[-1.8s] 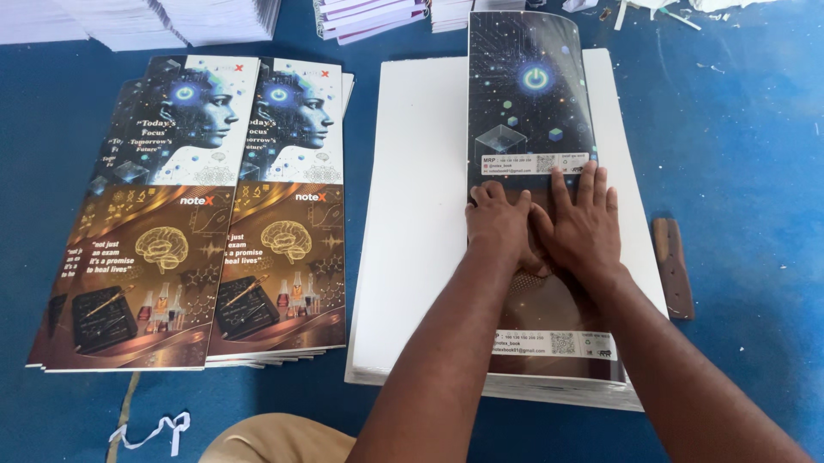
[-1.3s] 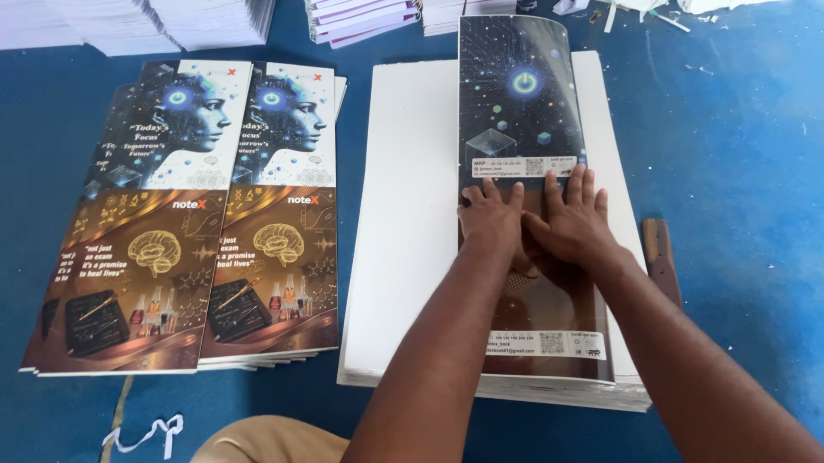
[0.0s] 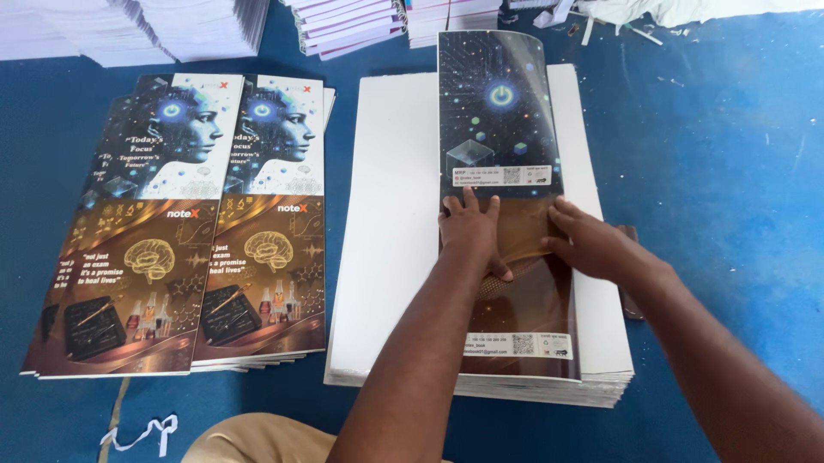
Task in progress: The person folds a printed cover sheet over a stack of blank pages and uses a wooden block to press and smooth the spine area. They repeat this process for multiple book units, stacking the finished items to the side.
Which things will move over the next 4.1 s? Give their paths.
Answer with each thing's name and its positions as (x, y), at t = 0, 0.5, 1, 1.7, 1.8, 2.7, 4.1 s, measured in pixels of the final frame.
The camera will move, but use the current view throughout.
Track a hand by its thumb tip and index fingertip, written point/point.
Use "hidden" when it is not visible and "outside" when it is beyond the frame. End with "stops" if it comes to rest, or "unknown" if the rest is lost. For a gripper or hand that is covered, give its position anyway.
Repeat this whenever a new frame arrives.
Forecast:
brown wooden block: (631, 271) (631, 271) (631, 271) (627, 269) (628, 269) (573, 229) (565, 208)
right hand: (544, 240)/(551, 204) (535, 260)/(552, 222) (565, 233)/(561, 222) (616, 268)/(639, 254) (619, 271)/(641, 258) (571, 237)/(553, 209) (566, 217)/(558, 193)

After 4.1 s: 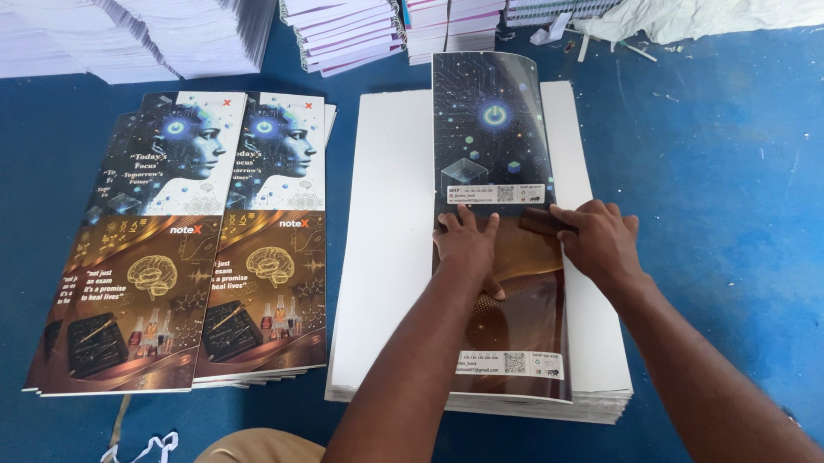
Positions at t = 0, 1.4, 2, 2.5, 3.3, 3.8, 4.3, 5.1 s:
brown wooden block: (561, 229) (544, 173) (539, 153) (535, 138) (528, 106) (522, 90) (520, 77) (518, 62)
right hand: (564, 234)/(557, 210) (558, 194)/(554, 169) (554, 178)/(554, 154) (552, 166)/(552, 142) (549, 144)/(550, 122) (548, 132)/(550, 112) (547, 119)/(550, 99) (547, 106)/(550, 84)

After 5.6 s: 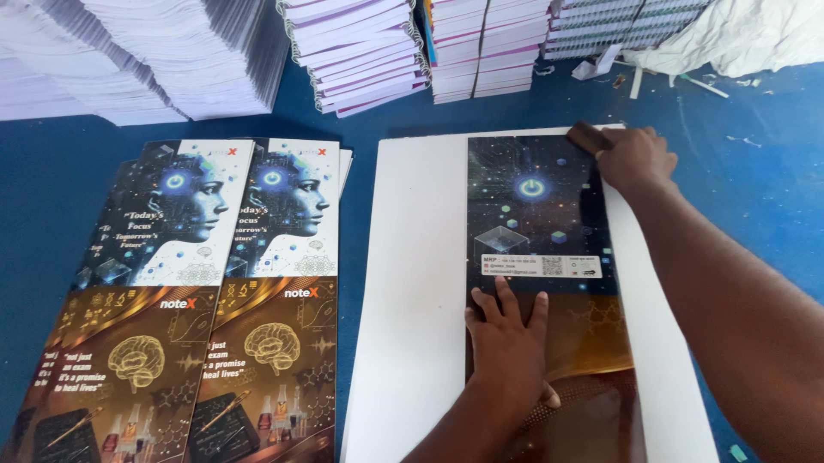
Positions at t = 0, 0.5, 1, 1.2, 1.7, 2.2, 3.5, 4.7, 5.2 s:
brown wooden block: (601, 148) (598, 171) (600, 185) (599, 190) (604, 208) (608, 222) (616, 261) (626, 301) (632, 324)
right hand: (601, 154)/(603, 132) (600, 176)/(598, 151) (600, 189)/(597, 165) (599, 197)/(598, 171) (604, 214)/(601, 187) (611, 229)/(606, 200) (618, 267)/(609, 237) (635, 309)/(619, 277) (640, 330)/(624, 298)

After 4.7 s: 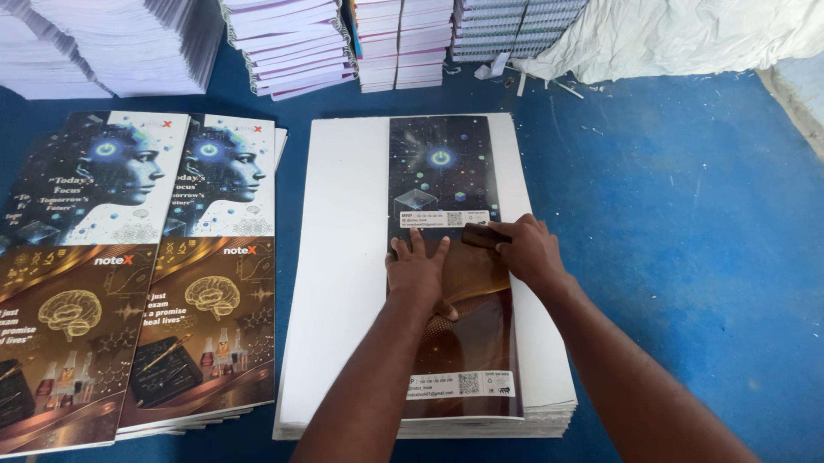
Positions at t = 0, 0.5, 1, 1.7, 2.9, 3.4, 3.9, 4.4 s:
brown wooden block: (498, 240) (501, 256) (503, 268) (506, 281) (508, 313) (508, 325) (507, 342) (507, 359)
right hand: (504, 245)/(493, 224) (506, 259)/(496, 238) (507, 273)/(498, 251) (508, 285)/(499, 263) (508, 317)/(495, 300) (507, 330)/(492, 311) (511, 349)/(492, 329) (514, 367)/(487, 346)

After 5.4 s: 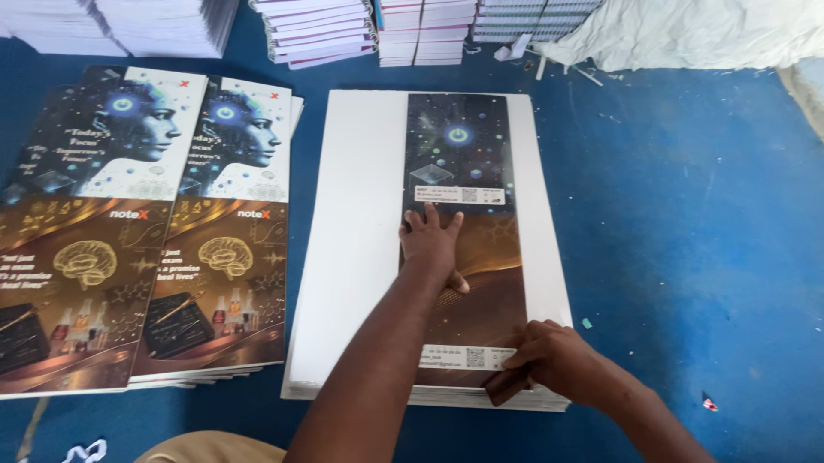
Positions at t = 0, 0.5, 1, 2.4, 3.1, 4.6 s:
brown wooden block: (519, 377) (519, 377) (553, 299) (588, 266) stops
left hand: (463, 294)/(459, 211) (464, 295)/(461, 211) (464, 294)/(461, 211) (461, 293)/(460, 209) (461, 292)/(459, 210) (467, 283)/(470, 253)
right hand: (529, 375)/(500, 361) (529, 374)/(506, 361) (551, 293)/(548, 279) (585, 275)/(605, 245) (561, 253)/(571, 240) (530, 260)/(527, 251)

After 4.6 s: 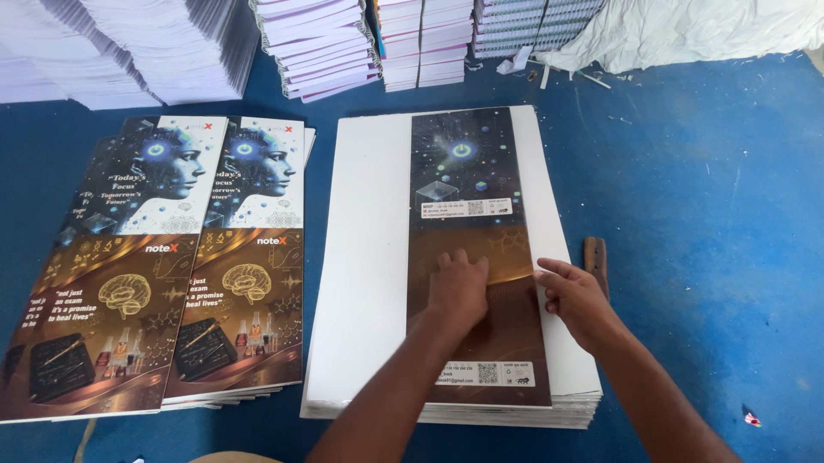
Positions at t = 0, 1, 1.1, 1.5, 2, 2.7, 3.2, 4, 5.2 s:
folded notebook with printed cover: (470, 238) (462, 235) (457, 233) (438, 234) (407, 235) (344, 225) (290, 212) (148, 228) (135, 248)
left hand: (478, 298)/(480, 269) (532, 291)/(481, 237) (521, 286)/(477, 234) (470, 270)/(449, 233) (417, 263)/(406, 229) (300, 266)/(286, 208) (233, 259)/(223, 206) (73, 283)/(77, 239) (148, 310)/(108, 280)
right hand: (538, 273)/(538, 264) (547, 257)/(522, 255) (535, 266)/(518, 263) (511, 296)/(513, 284) (508, 303)/(510, 286) (508, 304)/(509, 287) (507, 303)/(506, 285) (505, 302)/(505, 288) (513, 303)/(511, 289)

